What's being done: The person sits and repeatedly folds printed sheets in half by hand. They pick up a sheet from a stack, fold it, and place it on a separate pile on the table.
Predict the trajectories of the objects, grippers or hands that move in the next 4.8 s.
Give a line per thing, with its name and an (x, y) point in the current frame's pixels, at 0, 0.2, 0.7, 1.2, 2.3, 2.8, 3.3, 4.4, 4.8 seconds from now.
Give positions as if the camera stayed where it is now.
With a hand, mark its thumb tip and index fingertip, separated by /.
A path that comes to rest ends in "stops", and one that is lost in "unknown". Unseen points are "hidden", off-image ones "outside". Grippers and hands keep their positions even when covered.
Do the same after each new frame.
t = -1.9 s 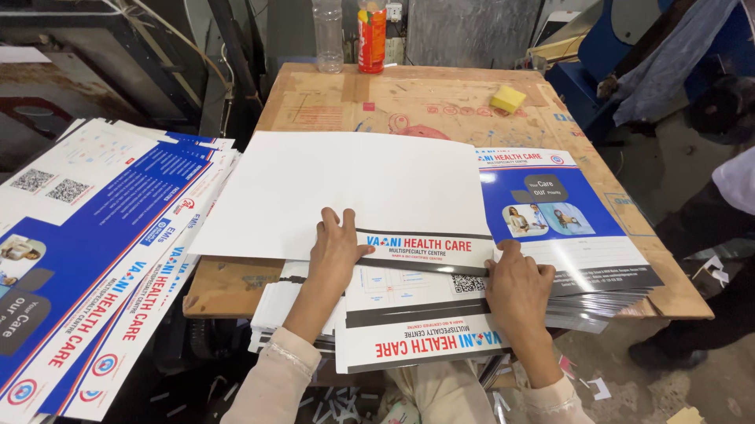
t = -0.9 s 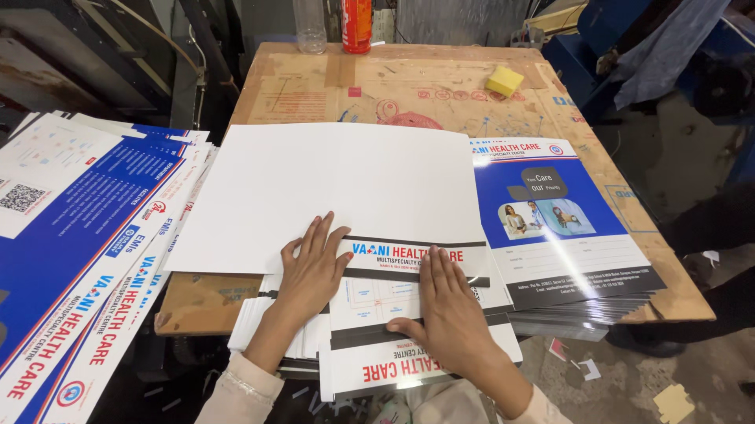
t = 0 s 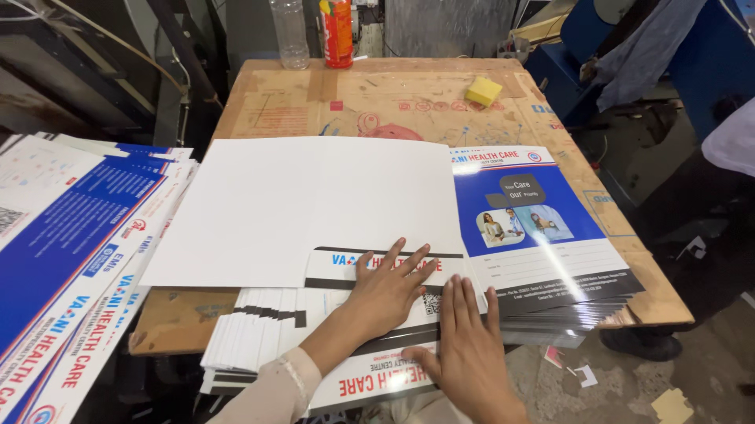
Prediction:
printed health care folder sheet: (316, 212) (314, 205) (314, 202) (316, 216) (334, 262) (202, 241) (1, 275) outside outside
printed health care folder sheet: (484, 236) (484, 236) (484, 236) (484, 236) (484, 236) (484, 236) (446, 247) (358, 199) (347, 198)
left hand: (421, 290)/(434, 262) (418, 296)/(434, 264) (420, 286)/(436, 259) (449, 329)/(459, 292) (219, 367)/(92, 323) outside outside (376, 274)/(390, 255) (389, 238)/(367, 214)
right hand: (404, 345)/(453, 281) (411, 314)/(455, 258) (420, 313)/(464, 256) (426, 363)/(472, 294) (492, 368)/(479, 338) unknown

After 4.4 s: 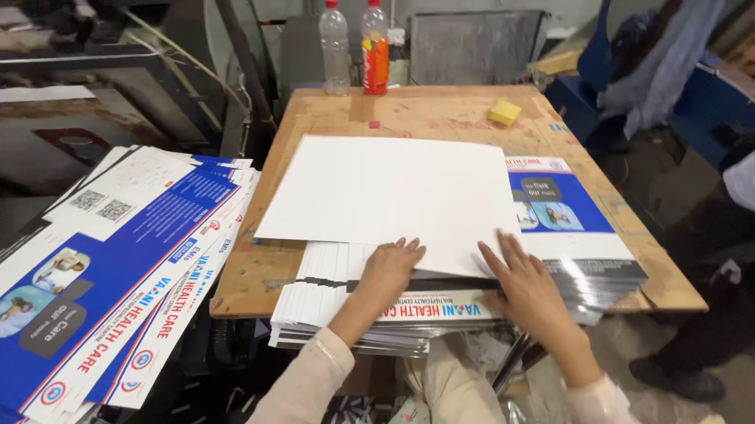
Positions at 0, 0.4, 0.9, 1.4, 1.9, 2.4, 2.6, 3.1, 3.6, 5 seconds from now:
printed health care folder sheet: (395, 194) (384, 197) (382, 194) (387, 192) (480, 182) (469, 181) (472, 177) (475, 174) (474, 168) (462, 176)
left hand: (408, 262)/(420, 247) (419, 232)/(400, 213) (436, 234)/(426, 211) (400, 244)/(381, 205) (415, 250)/(419, 222) (412, 263)/(409, 256) (415, 268)/(404, 240) (409, 273)/(408, 231) (416, 252)/(417, 240) (413, 253)/(410, 249)
right hand: (485, 291)/(491, 247) (462, 232)/(486, 228) (454, 232)/(456, 199) (525, 241)/(532, 235) (451, 263)/(433, 252) (424, 263)/(422, 254) (423, 264)/(422, 244) (436, 262)/(438, 252) (436, 244)/(440, 238) (417, 247)/(418, 242)

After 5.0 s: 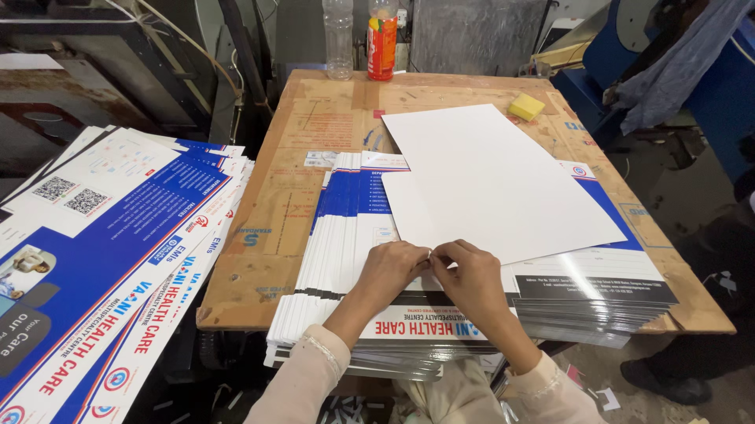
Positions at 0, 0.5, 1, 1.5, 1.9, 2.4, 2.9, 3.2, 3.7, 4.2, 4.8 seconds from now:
printed health care folder sheet: (486, 183) (474, 181) (448, 193) (435, 185) (416, 170) (396, 188) (396, 184) (396, 185) (399, 189) (404, 188) (405, 183)
left hand: (428, 265)/(425, 260) (435, 265)/(418, 263) (489, 292)/(483, 295) (456, 256)/(447, 206) (415, 227)/(403, 218) (423, 233)/(410, 210) (415, 229)/(408, 205) (411, 230)/(405, 206) (465, 269)/(474, 243) (495, 260)/(510, 235) (504, 253)/(510, 231)
right hand: (435, 260)/(435, 255) (632, 357)/(638, 354) (559, 346)/(565, 332) (546, 271)/(547, 268) (547, 256)/(547, 257) (547, 256)/(553, 261) (410, 291)/(430, 235) (429, 284)/(453, 232) (464, 276)/(495, 229) (493, 261)/(528, 229) (511, 273)/(542, 235)

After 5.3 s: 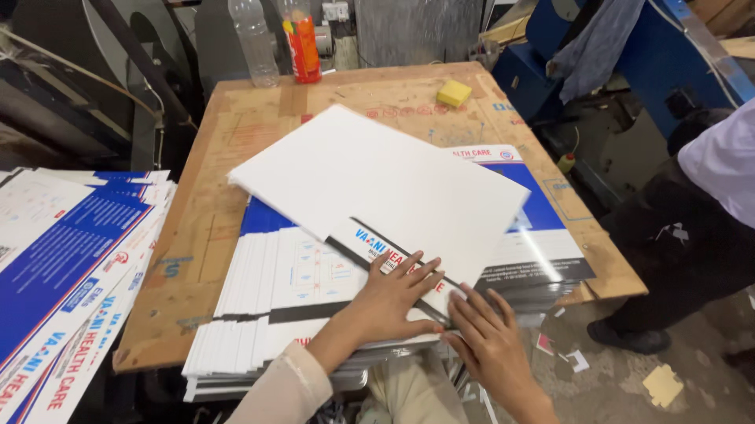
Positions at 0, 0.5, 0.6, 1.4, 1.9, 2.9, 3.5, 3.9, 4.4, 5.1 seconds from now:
printed health care folder sheet: (380, 198) (399, 214) (403, 224) (402, 262) (400, 251) outside outside outside stops
printed health care folder sheet: (513, 241) (513, 241) (513, 241) (513, 241) (513, 241) (513, 241) (513, 241) (418, 231) (438, 133) (300, 235)
left hand: (439, 324)/(437, 265) (429, 357)/(446, 306) (423, 347)/(445, 311) (386, 355)/(409, 334) (131, 294)/(124, 289) outside/(30, 418) outside/(43, 401) (271, 422)/(254, 352) (427, 398)/(390, 309) (346, 314)/(352, 288)
right hand: (443, 328)/(452, 295) (447, 339)/(443, 333) (442, 346)/(442, 342) (422, 363)/(427, 359) (493, 281)/(503, 267) (402, 311)/(406, 281) (389, 363)/(391, 296) (390, 361)/(391, 318) (496, 297)/(461, 281) (410, 332)/(402, 308)

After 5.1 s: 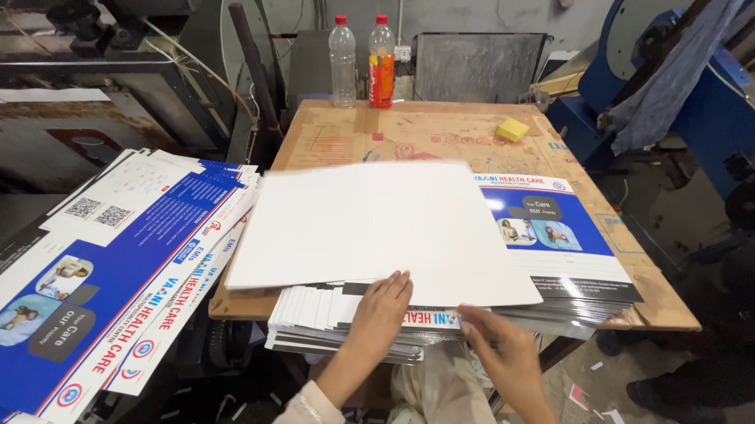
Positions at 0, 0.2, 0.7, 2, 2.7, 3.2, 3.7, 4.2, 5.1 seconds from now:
printed health care folder sheet: (372, 226) (363, 226) (367, 219) (492, 209) (475, 206) (477, 207) (457, 201) (446, 195) (449, 199)
left hand: (401, 301)/(410, 278) (401, 293)/(402, 280) (418, 256)/(410, 233) (402, 271)/(409, 243) (404, 294)/(397, 267) (395, 312)/(403, 263) (419, 281)/(417, 274) (415, 288)/(416, 283) (409, 287)/(419, 281)
right hand: (462, 320)/(454, 300) (468, 305)/(460, 271) (450, 248)/(459, 239) (455, 296)/(445, 288) (413, 292)/(418, 273) (431, 298)/(430, 283) (442, 281)/(441, 268) (426, 281)/(423, 277) (425, 288)/(425, 281)

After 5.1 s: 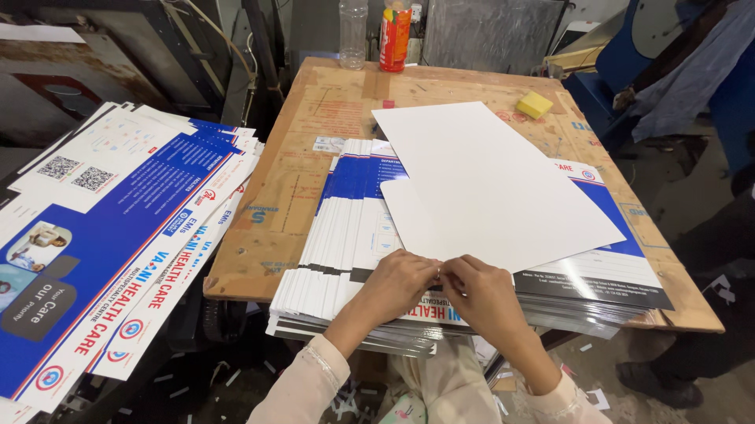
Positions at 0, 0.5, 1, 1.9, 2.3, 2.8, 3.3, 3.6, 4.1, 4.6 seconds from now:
printed health care folder sheet: (481, 184) (477, 185) (398, 201) (376, 194) (368, 192) (366, 190) (370, 189) (373, 189) (374, 188) (374, 194)
left hand: (425, 277)/(437, 271) (441, 281)/(430, 280) (479, 310)/(466, 312) (387, 248)/(365, 221) (388, 243)/(376, 214) (380, 241)/(377, 216) (438, 286)/(442, 263) (446, 272)/(460, 250) (449, 272)/(462, 251) (425, 266)/(425, 236)
right hand: (445, 280)/(445, 272) (645, 383)/(652, 382) (512, 337)/(516, 325) (497, 274)/(506, 286) (484, 279)/(537, 246) (391, 295)/(426, 240) (424, 297)/(463, 245) (438, 308)/(482, 256) (445, 294)/(493, 247) (458, 321)/(496, 269)

